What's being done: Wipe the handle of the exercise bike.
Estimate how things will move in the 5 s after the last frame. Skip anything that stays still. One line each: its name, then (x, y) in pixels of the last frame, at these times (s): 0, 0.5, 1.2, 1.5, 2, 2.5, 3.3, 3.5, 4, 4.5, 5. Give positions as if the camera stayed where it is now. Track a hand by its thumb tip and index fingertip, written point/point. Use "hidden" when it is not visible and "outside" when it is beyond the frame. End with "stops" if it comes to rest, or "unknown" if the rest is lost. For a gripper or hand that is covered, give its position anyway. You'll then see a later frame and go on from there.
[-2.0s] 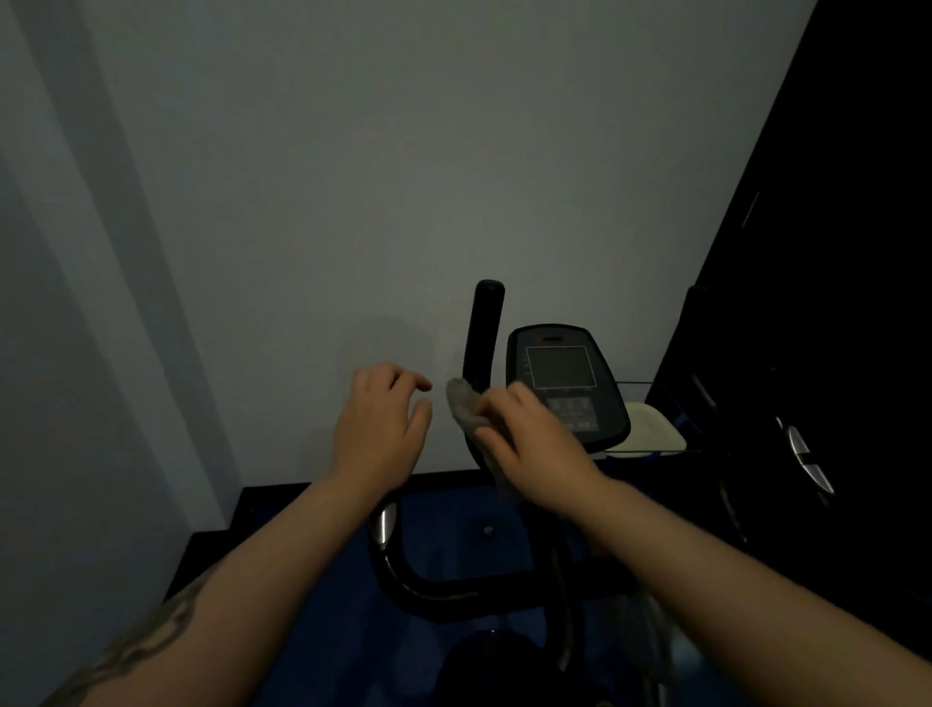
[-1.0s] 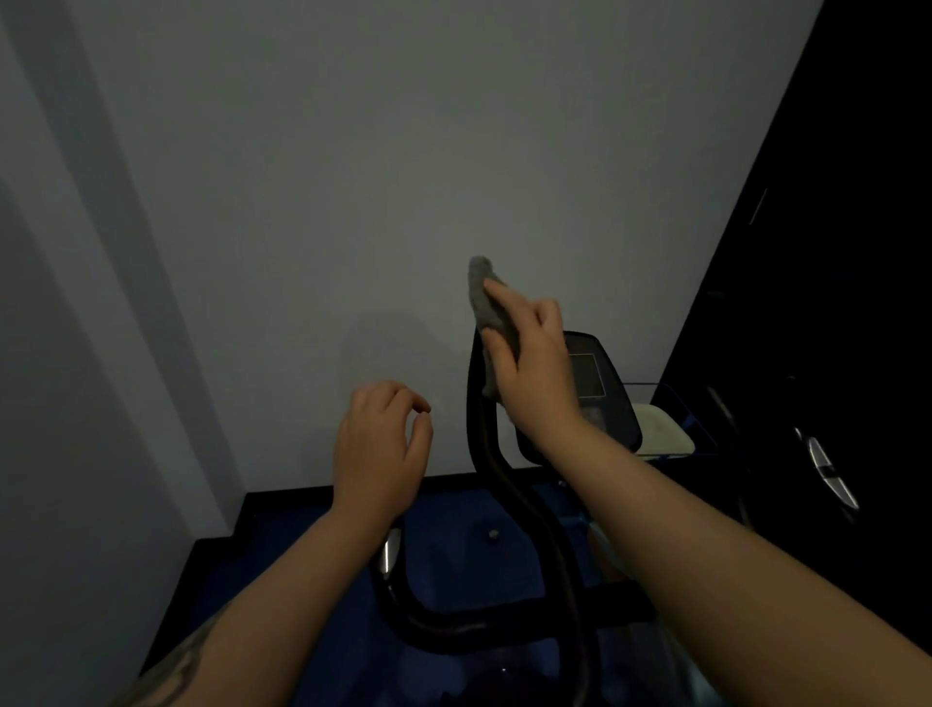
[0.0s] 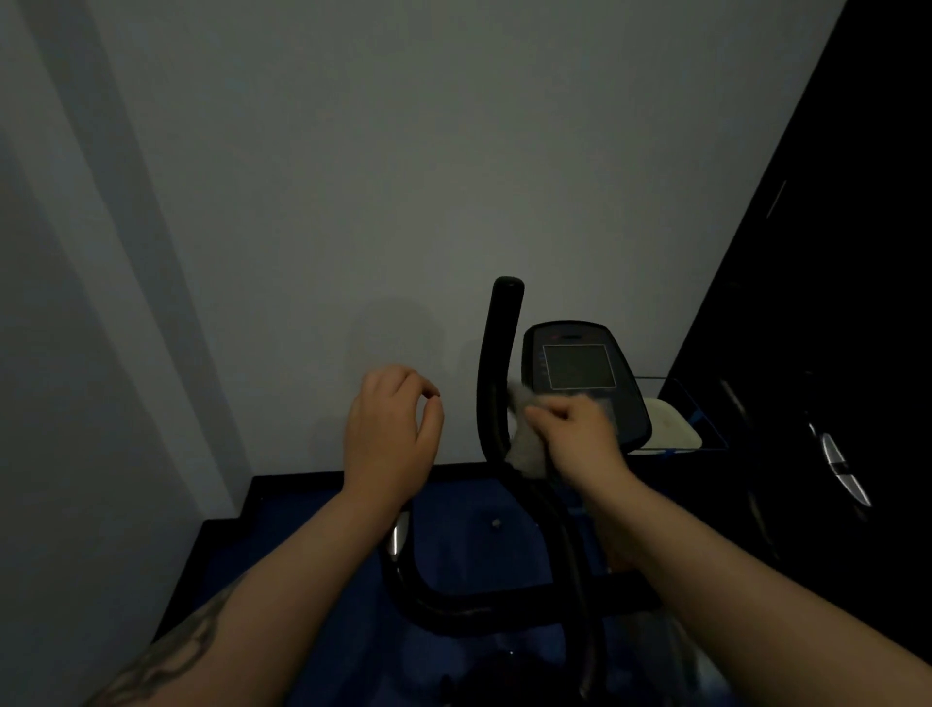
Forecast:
small gray cloth: (524, 433) (500, 361) (501, 470) (491, 444) (532, 519) (567, 651) (578, 608) (594, 629) (600, 558) (650, 561) (632, 547)
left hand: (433, 394)/(435, 402) (432, 393)/(434, 400) (428, 394)/(434, 402) (427, 400)/(436, 400) (504, 562)/(526, 546) (482, 610)/(495, 601) (477, 616)/(491, 609) (493, 617)/(498, 610) (536, 587)/(546, 594) (551, 595)/(550, 592) (553, 589)/(548, 590)
right hand: (528, 402)/(517, 403) (514, 366)/(500, 347) (529, 479)/(504, 465) (507, 457)/(484, 435) (558, 538)/(538, 509) (597, 690)/(570, 649) (591, 638)/(574, 596) (618, 633)/(595, 606) (613, 597)/(603, 568) (672, 581)/(661, 542) (629, 518)/(609, 499)

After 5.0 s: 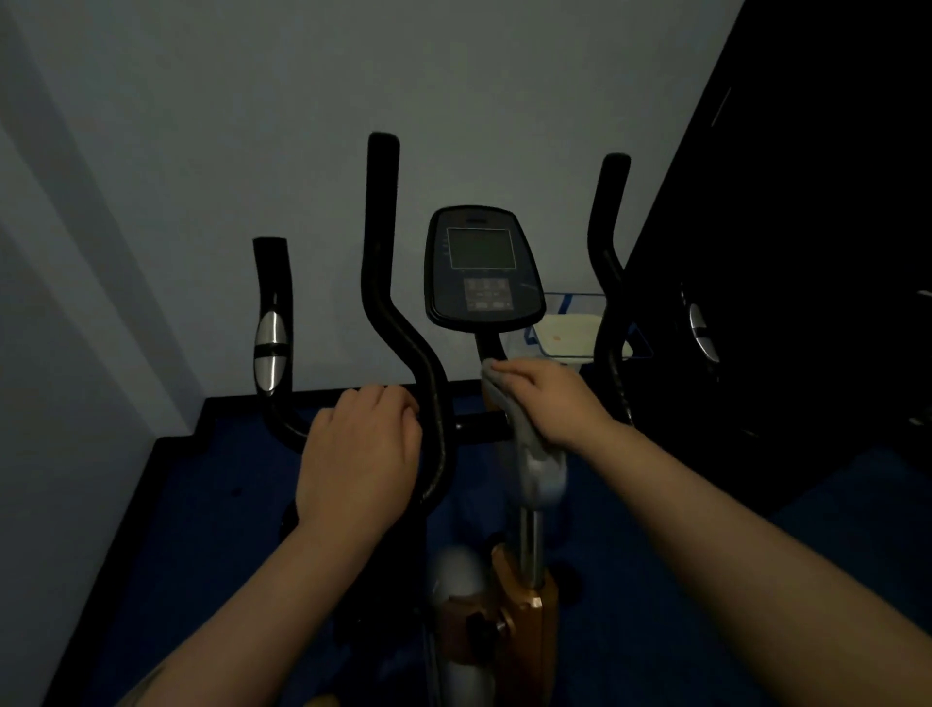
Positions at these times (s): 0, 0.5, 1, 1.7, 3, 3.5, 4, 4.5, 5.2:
small gray cloth: (504, 396) (516, 403) (491, 409) (478, 397) (454, 483) (465, 470) (450, 471) (452, 431) (390, 424)
left hand: (404, 409)/(411, 420) (403, 410)/(409, 423) (400, 412)/(407, 421) (380, 399)/(396, 393) (331, 433)/(346, 429) (332, 434)/(347, 433) (333, 432)/(347, 434) (332, 435)/(348, 432) (322, 442)/(300, 385)
right hand: (500, 370)/(489, 359) (540, 382)/(528, 365) (503, 382)/(483, 377) (496, 348)/(482, 340) (431, 509)/(435, 469) (444, 487)/(453, 447) (445, 491)/(437, 447) (455, 430)/(442, 393) (401, 439)/(374, 396)

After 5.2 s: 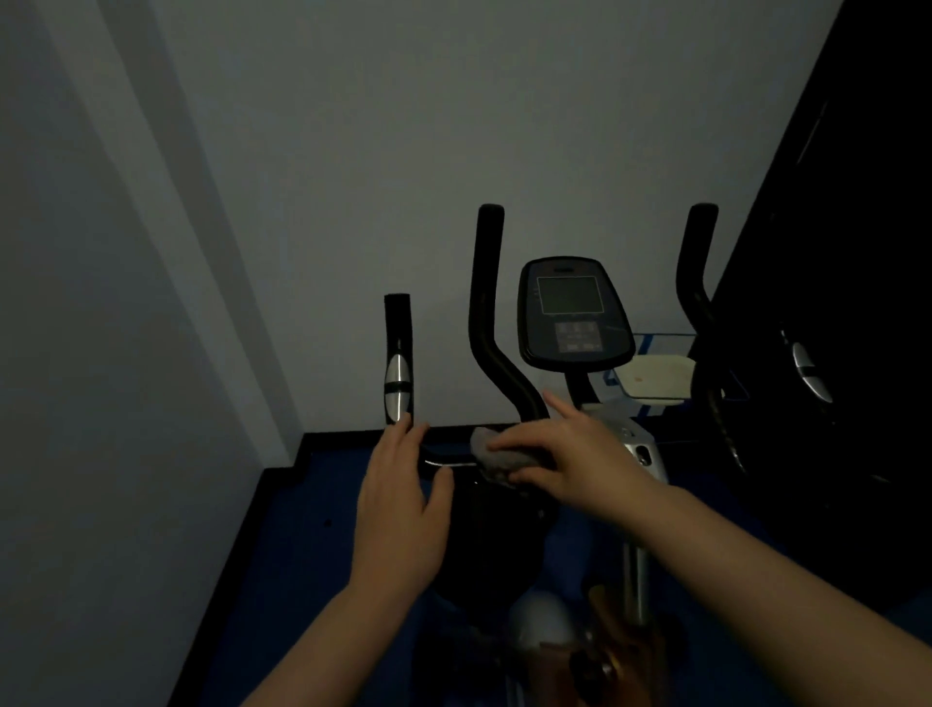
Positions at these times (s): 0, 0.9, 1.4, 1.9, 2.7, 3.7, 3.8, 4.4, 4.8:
small gray cloth: (499, 452) (419, 455) (401, 437) (402, 336) (401, 317) (411, 456) (428, 461) (475, 459) (429, 468)
left hand: (444, 465)/(425, 415) (372, 405)/(393, 380) (367, 389)/(390, 370) (368, 325)/(386, 293) (372, 322)/(385, 286) (389, 392)/(389, 350) (390, 399)/(390, 354) (398, 431)/(395, 384) (384, 432)/(388, 394)
right hand: (509, 466)/(485, 427) (412, 427)/(420, 418) (390, 422)/(412, 415) (390, 325)/(405, 320) (396, 316)/(396, 313) (403, 459)/(412, 424) (411, 467)/(421, 425) (466, 467)/(452, 430) (422, 468)/(417, 426)

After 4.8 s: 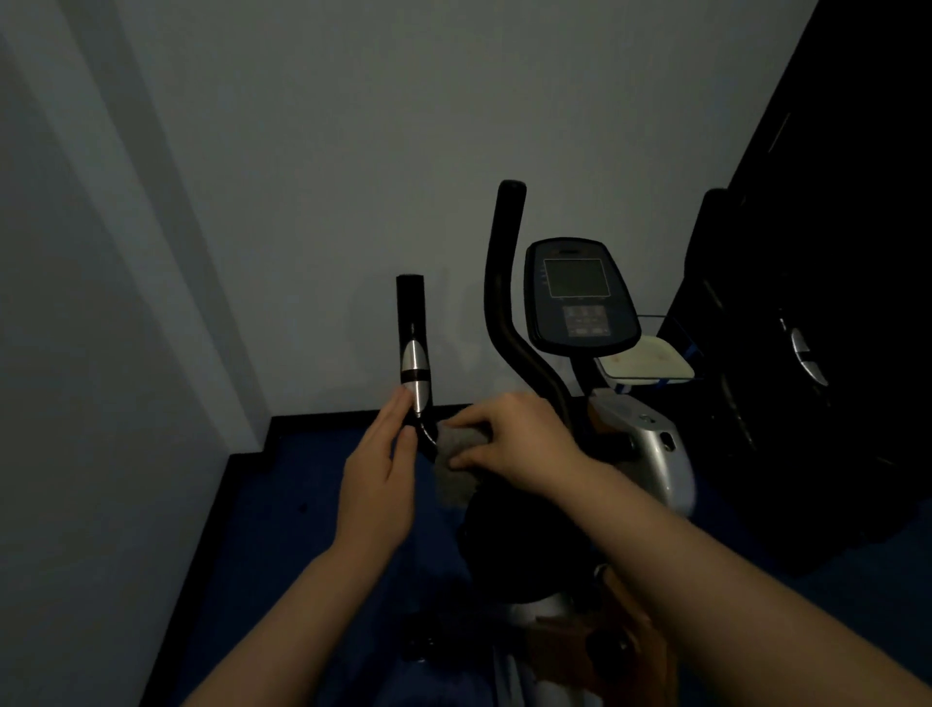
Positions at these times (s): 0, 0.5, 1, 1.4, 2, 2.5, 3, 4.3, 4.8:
small gray cloth: (457, 464) (458, 440) (448, 432) (469, 414) (517, 447) (472, 448) (421, 410) (415, 321) (431, 419)
left hand: (409, 428)/(410, 387) (416, 413)/(425, 391) (445, 385)/(445, 394) (435, 380)/(451, 368) (423, 397)/(448, 382) (396, 398)/(418, 381) (391, 358)/(415, 343) (382, 320)/(397, 273) (413, 350)/(414, 305)
right hand: (450, 465)/(441, 420) (438, 429)/(460, 411) (464, 404)/(443, 377) (498, 392)/(502, 383) (514, 450)/(493, 416) (483, 472)/(458, 417) (407, 395)/(425, 378) (408, 300)/(414, 294) (410, 406)/(416, 391)

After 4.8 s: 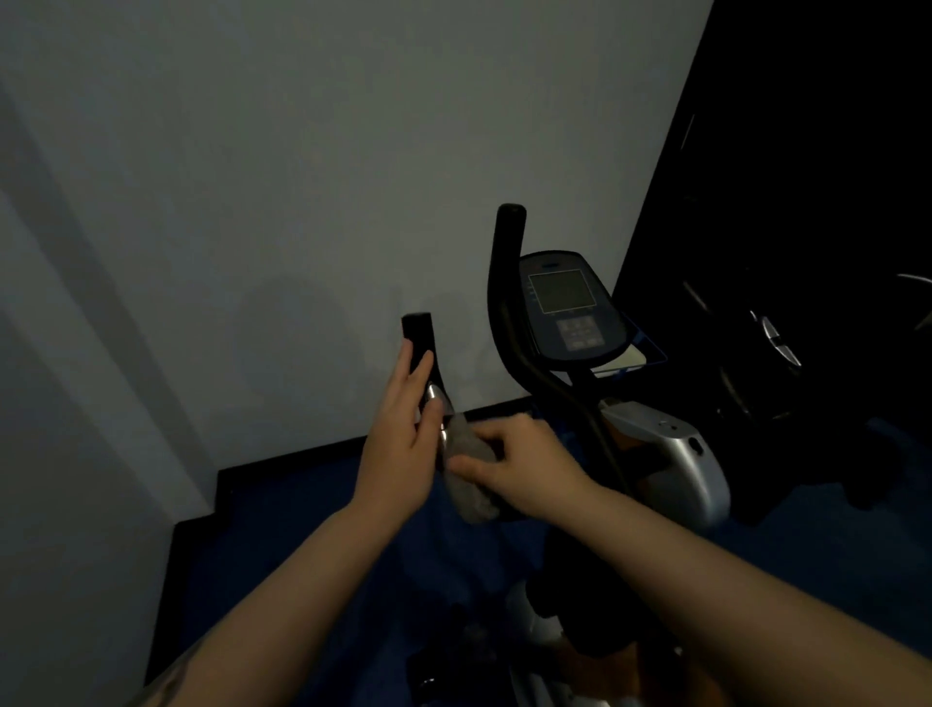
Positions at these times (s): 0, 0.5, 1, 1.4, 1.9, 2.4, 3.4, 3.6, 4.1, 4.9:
small gray cloth: (469, 466) (536, 483) (518, 493) (503, 503) (436, 399) (427, 354) (441, 372) (455, 419) (518, 497) (504, 492)
left hand: (438, 395)/(430, 346) (466, 452)/(451, 392) (470, 473)/(459, 410) (433, 448)/(448, 406) (398, 373)/(423, 324) (398, 335)/(416, 301) (419, 376)/(419, 332) (440, 398)/(437, 352) (489, 462)/(474, 409) (460, 420)/(438, 367)
right hand: (446, 458)/(444, 438) (540, 507)/(514, 466) (513, 513)/(495, 478) (490, 489)/(475, 456) (429, 376)/(434, 364) (423, 332)/(430, 315) (422, 356)/(425, 338) (432, 403)/(429, 397) (508, 518)/(485, 487) (479, 485)/(474, 460)

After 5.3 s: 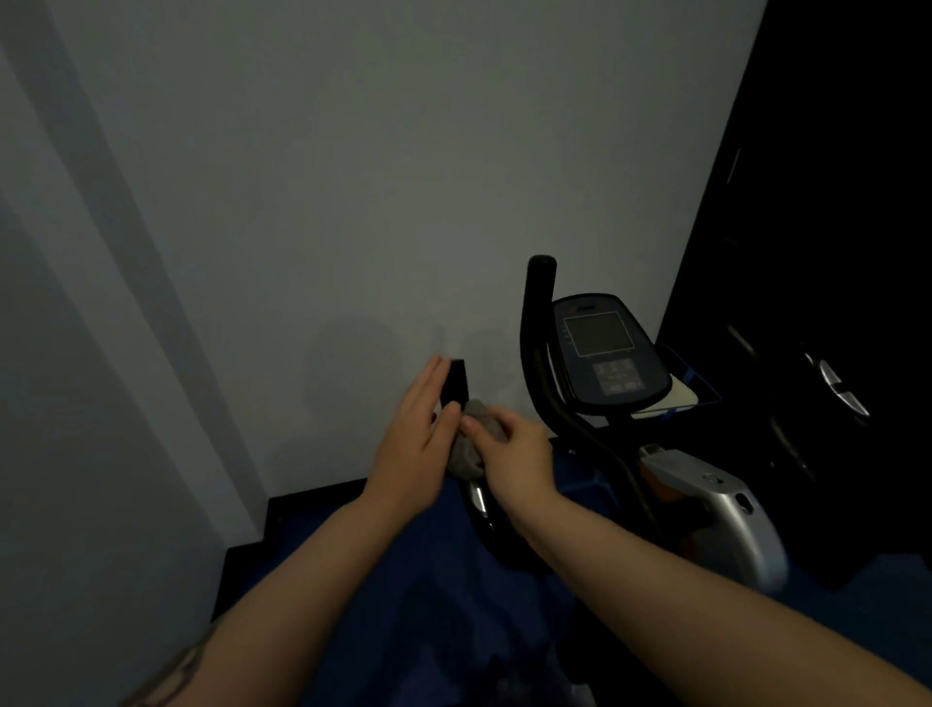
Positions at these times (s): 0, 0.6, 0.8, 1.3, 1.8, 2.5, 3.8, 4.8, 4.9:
small gray cloth: (472, 437) (470, 409) (513, 511) (578, 536) (642, 487) (673, 509) (601, 526) (550, 539) (554, 541)
left hand: (454, 403)/(446, 358) (458, 409)/(452, 369) (507, 450)/(493, 406) (563, 499)/(555, 455) (606, 543)/(621, 519) (597, 546)/(618, 535) (557, 558)/(520, 507) (564, 554)/(518, 505) (564, 555)/(518, 505)
right hand: (460, 417)/(462, 412) (451, 399)/(451, 384) (490, 491)/(480, 477) (589, 556)/(559, 526) (631, 483)/(624, 461) (669, 496)/(659, 481) (614, 563)/(583, 516) (529, 532)/(512, 522) (547, 540)/(525, 522)

